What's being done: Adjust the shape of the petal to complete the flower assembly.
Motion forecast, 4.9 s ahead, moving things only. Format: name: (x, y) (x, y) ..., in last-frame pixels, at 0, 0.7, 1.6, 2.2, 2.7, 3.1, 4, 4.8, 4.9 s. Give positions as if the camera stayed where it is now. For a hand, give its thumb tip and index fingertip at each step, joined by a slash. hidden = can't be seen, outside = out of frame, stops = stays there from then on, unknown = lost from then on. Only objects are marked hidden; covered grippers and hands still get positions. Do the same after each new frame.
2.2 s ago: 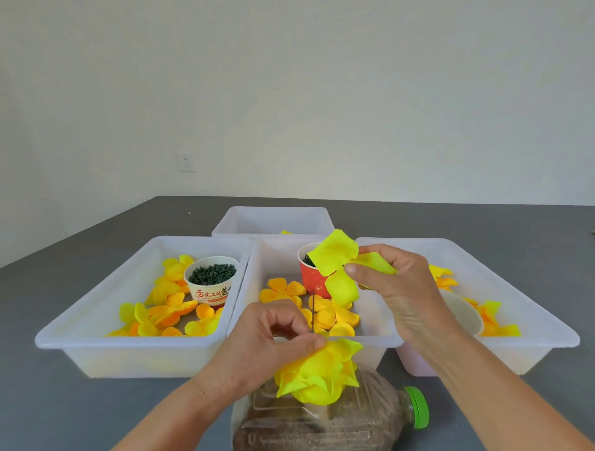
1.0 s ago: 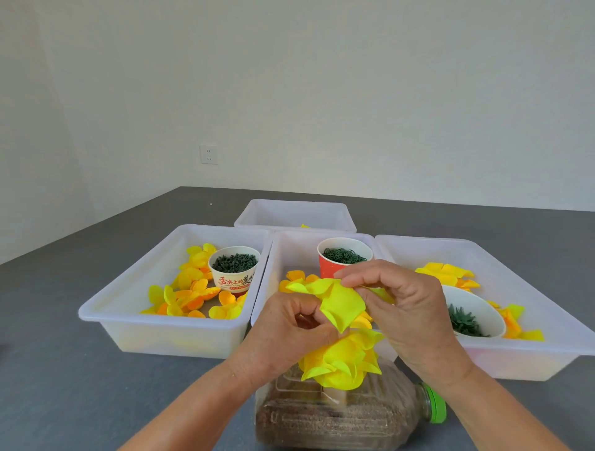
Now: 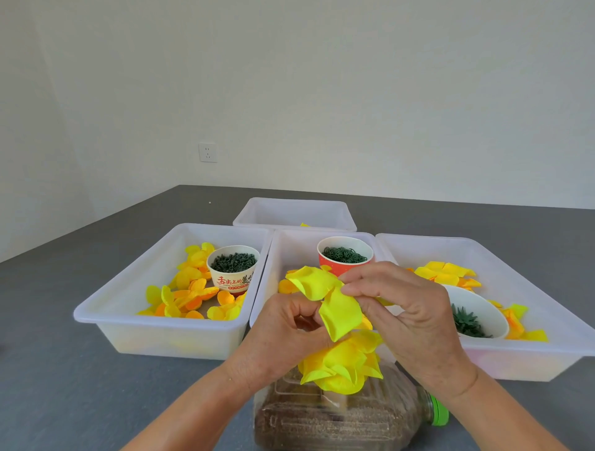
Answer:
yellow fabric petal layer: (329, 296) (340, 281) (333, 299) (339, 303) (340, 309) (342, 318) (340, 316) (336, 323) (336, 323)
left hand: (349, 327)/(336, 325) (351, 333)/(342, 343) (348, 332)/(340, 330) (349, 330)/(360, 315) (343, 334)/(339, 324) (323, 335)/(330, 324) (328, 321)/(313, 275) (318, 311)/(321, 314) (318, 313)/(321, 313)
right hand: (353, 289)/(340, 283) (348, 281)/(334, 271) (347, 296)/(340, 282) (349, 292)/(340, 283) (345, 300)/(341, 291) (351, 303)/(340, 297) (350, 313)/(338, 303) (361, 328)/(344, 322) (359, 330)/(344, 320)

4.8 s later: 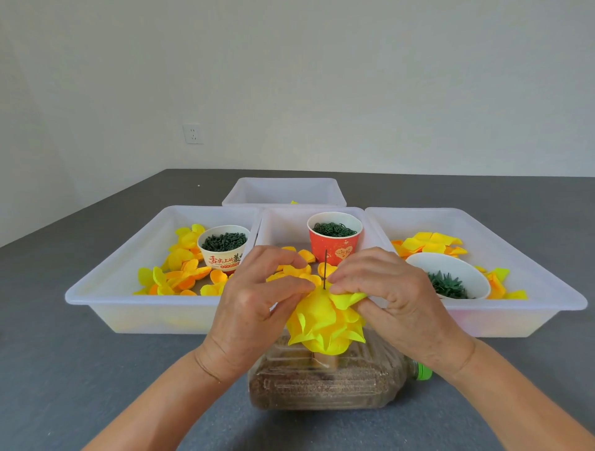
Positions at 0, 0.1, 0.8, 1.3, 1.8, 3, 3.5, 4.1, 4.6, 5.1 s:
yellow fabric petal layer: (324, 290) (323, 290) (322, 297) (323, 302) (325, 304) (323, 315) (322, 318) (324, 318) (339, 309) (340, 307)
left hand: (305, 279)/(308, 282) (305, 281)/(308, 281) (287, 285)/(313, 287) (301, 295)/(313, 292) (304, 300)/(314, 303) (333, 300)/(331, 287) (331, 303)/(328, 299) (330, 304)/(326, 298) (328, 301)/(324, 303) (329, 299)/(325, 304)
right hand: (347, 294)/(330, 288) (345, 295)/(330, 286) (342, 317)/(331, 306) (349, 326)/(339, 323) (339, 336)/(338, 327) (315, 302)/(320, 303) (319, 304)/(319, 301) (332, 304)/(321, 295) (436, 268)/(433, 271) (442, 262)/(440, 272)

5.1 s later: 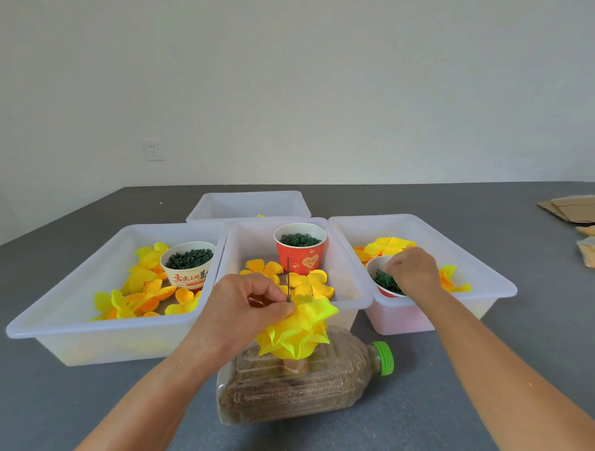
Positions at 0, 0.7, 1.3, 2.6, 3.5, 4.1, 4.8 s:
green plastic calyx: hidden (350, 237) (283, 256) (284, 298) (286, 303) (287, 306) (287, 311)
left hand: (294, 306)/(291, 311) (296, 307)/(290, 312) (295, 307)/(292, 308) (291, 310)/(289, 306) (282, 294)/(287, 294) (271, 306)/(276, 313) (287, 293)/(289, 295)
right hand: (398, 263)/(397, 273) (354, 238)/(352, 230) (289, 255)/(283, 243) (283, 295)/(286, 281) (281, 294)/(276, 263) (280, 303)/(281, 273) (286, 309)/(286, 284)

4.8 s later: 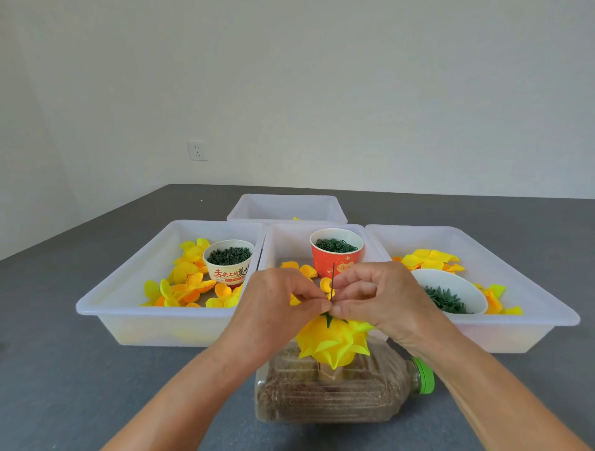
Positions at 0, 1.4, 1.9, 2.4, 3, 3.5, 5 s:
yellow artificial rose: (334, 339) (329, 342) (328, 338) (324, 342) (317, 334) (322, 339) (328, 322)
left hand: (329, 298)/(332, 301) (323, 315)/(325, 311) (320, 292)/(328, 297) (338, 288)/(339, 291) (336, 289)/(335, 294) (334, 289)/(332, 295) (285, 331)/(297, 323)
right hand: (327, 314)/(328, 289) (323, 309)/(326, 311) (321, 302)/(326, 310) (316, 306)/(326, 321) (318, 311)/(333, 322) (316, 309)/(321, 318) (319, 291)/(327, 300)

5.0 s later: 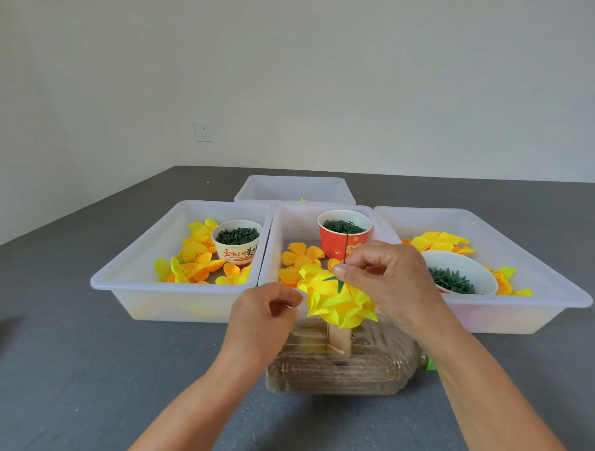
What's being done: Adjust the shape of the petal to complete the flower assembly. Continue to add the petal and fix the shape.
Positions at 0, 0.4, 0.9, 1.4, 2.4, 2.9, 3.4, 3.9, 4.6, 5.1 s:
yellow artificial rose: (338, 299) (336, 294) (339, 284) (347, 271) (352, 197) (322, 195) (316, 216) (318, 217) (318, 220) (320, 214)
green plastic calyx: (339, 282) (337, 275) (340, 263) (348, 251) hidden hidden hidden hidden hidden hidden
left hand: (294, 308)/(307, 300) (346, 312)/(341, 312) (348, 340)/(325, 323) (344, 297)/(339, 300) (339, 189)/(339, 199) (306, 186)/(309, 186) (297, 210)/(302, 198) (294, 215)/(302, 209) (300, 211)/(302, 211) (301, 202)/(302, 212)
right hand: (329, 268)/(337, 277) (328, 262)/(334, 269) (332, 251)/(335, 256) (340, 237)/(343, 244) (346, 207)/(340, 205) (319, 207)/(319, 200) (317, 223)/(315, 220) (322, 220)/(320, 220) (323, 225)/(321, 218) (324, 219)/(325, 220)

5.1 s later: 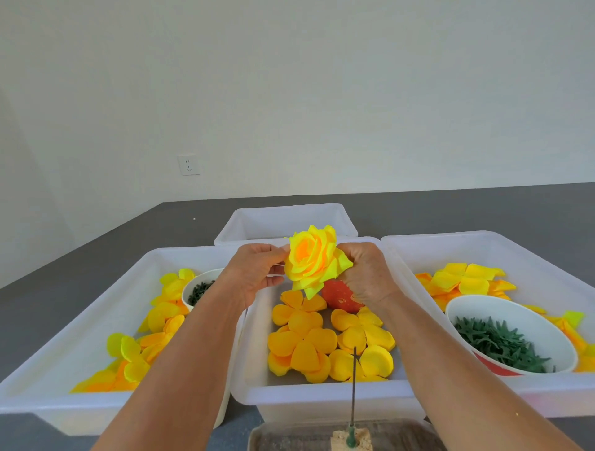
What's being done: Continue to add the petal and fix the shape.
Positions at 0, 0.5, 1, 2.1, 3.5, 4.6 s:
yellow artificial rose: (315, 259) (317, 263) (315, 253) (308, 249) (313, 247) (317, 250)
left hand: (289, 245)/(292, 257) (294, 255)/(295, 258) (283, 231)/(291, 243) (285, 243)/(288, 251) (290, 240)/(290, 242) (293, 255)/(291, 258)
right hand: (321, 265)/(322, 265) (322, 263)/(320, 258) (313, 272)/(314, 262) (306, 267)/(307, 266) (308, 262)/(308, 257) (319, 259)/(318, 258)

